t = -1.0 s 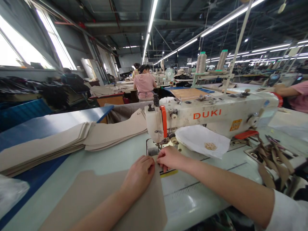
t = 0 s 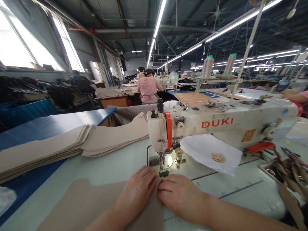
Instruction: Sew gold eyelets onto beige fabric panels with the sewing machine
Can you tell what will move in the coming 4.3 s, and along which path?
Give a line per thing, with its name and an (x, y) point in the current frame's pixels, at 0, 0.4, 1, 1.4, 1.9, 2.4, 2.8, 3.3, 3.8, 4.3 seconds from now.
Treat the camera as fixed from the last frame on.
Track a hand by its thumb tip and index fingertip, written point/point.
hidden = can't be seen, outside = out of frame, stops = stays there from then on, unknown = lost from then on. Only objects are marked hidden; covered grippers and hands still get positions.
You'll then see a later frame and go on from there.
beige fabric panel: (106, 210) (106, 211) (105, 211) (101, 216) (99, 219) (115, 202) (120, 192) (120, 191) (118, 198) (117, 197)
left hand: (155, 177)/(157, 184) (156, 177)/(158, 183) (157, 176)/(158, 184) (156, 180)/(160, 184) (155, 182)/(161, 183) (163, 170)/(166, 172) (163, 163)/(166, 166) (162, 163)/(166, 165) (160, 169)/(165, 164) (159, 168)/(165, 165)
right hand: (160, 202)/(161, 201) (160, 203)/(160, 202) (159, 203)/(160, 202) (161, 198)/(159, 195) (160, 194)/(159, 193) (166, 181)/(167, 181) (167, 176)/(166, 176) (167, 174)/(165, 174) (167, 181)/(166, 181) (168, 179)/(167, 180)

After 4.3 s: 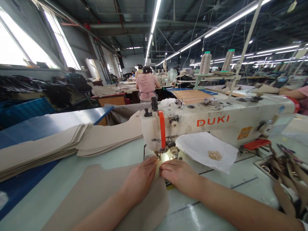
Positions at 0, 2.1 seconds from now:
beige fabric panel: (112, 197) (94, 106)
left hand: (155, 167)/(161, 163) (66, 133)/(83, 121)
right hand: (164, 177)/(163, 179) (155, 196)/(151, 199)

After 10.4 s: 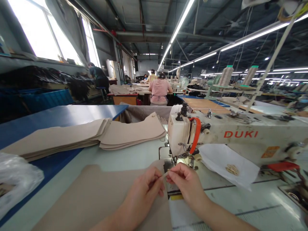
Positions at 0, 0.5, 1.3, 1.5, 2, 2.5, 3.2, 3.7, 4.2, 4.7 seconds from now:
beige fabric panel: (108, 199) (108, 199) (108, 199) (108, 199) (108, 199) (108, 199) (108, 199) (111, 207) (116, 215) (117, 216)
gold eyelet ring: (167, 173) (167, 174) (166, 178) (166, 181) (163, 182) (165, 179) (164, 179) (167, 180) (167, 178) hidden
small beige fabric strip: (164, 175) (164, 177) (163, 179) (163, 184) (164, 184) (167, 180) (166, 179) (172, 179) (172, 177) (174, 174)
left hand: (162, 179)/(162, 187) (163, 179)/(163, 186) (168, 177)/(165, 176) (168, 183)/(165, 182) (160, 187)/(160, 186) (165, 183)/(161, 182) (162, 183)/(159, 181) (161, 183)/(165, 176) (167, 187)/(170, 181) (171, 180)/(173, 187)
right hand: (168, 173)/(171, 178) (169, 179)/(167, 177) (167, 178)/(168, 178) (166, 181)/(168, 181) (169, 187)/(167, 188) (170, 182)/(170, 186) (170, 183)/(167, 184) (173, 182)/(175, 182) (173, 181)/(176, 182) (174, 177)/(175, 182)

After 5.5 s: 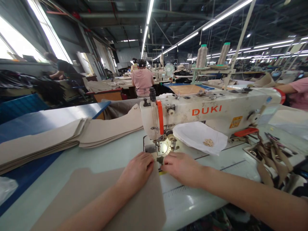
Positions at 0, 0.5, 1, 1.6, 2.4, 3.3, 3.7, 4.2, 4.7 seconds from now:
beige fabric panel: (104, 200) (104, 196) (106, 192) (104, 194) (111, 184) (119, 172) (116, 179) (117, 178) (118, 177)
left hand: (152, 162)/(154, 168) (152, 161)/(154, 168) (154, 161)/(156, 166) (154, 162)/(155, 168) (157, 155)/(160, 157) (157, 148)/(159, 151) (156, 153)/(160, 151) (156, 155)/(160, 151) (157, 152)/(160, 150)
right hand: (166, 171)/(164, 172) (157, 180)/(157, 179) (157, 183)/(157, 182) (158, 178)/(156, 176) (161, 165)/(161, 165) (162, 159)/(160, 158) (161, 163)/(160, 163) (161, 163)/(162, 163) (162, 160)/(161, 161)

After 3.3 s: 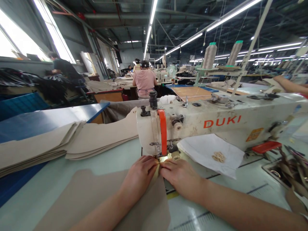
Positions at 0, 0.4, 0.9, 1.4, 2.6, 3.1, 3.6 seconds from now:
beige fabric panel: (107, 202) (103, 211) (104, 211) (106, 208) outside (96, 165) (108, 121)
gold eyelet ring: hidden hidden hidden hidden (141, 187) (135, 134) (130, 99)
small beige fabric strip: hidden hidden hidden hidden (145, 184) (138, 132) (133, 98)
left hand: (158, 164)/(160, 167) (156, 171)/(161, 167) (157, 173)/(161, 167) (157, 169)/(161, 166) (136, 202)/(147, 183) unknown
right hand: (163, 177)/(161, 177) (163, 184)/(161, 183) (163, 184)/(163, 184) (164, 180)/(162, 181) (156, 202)/(151, 204) (157, 199)/(156, 203) (157, 196)/(157, 199)

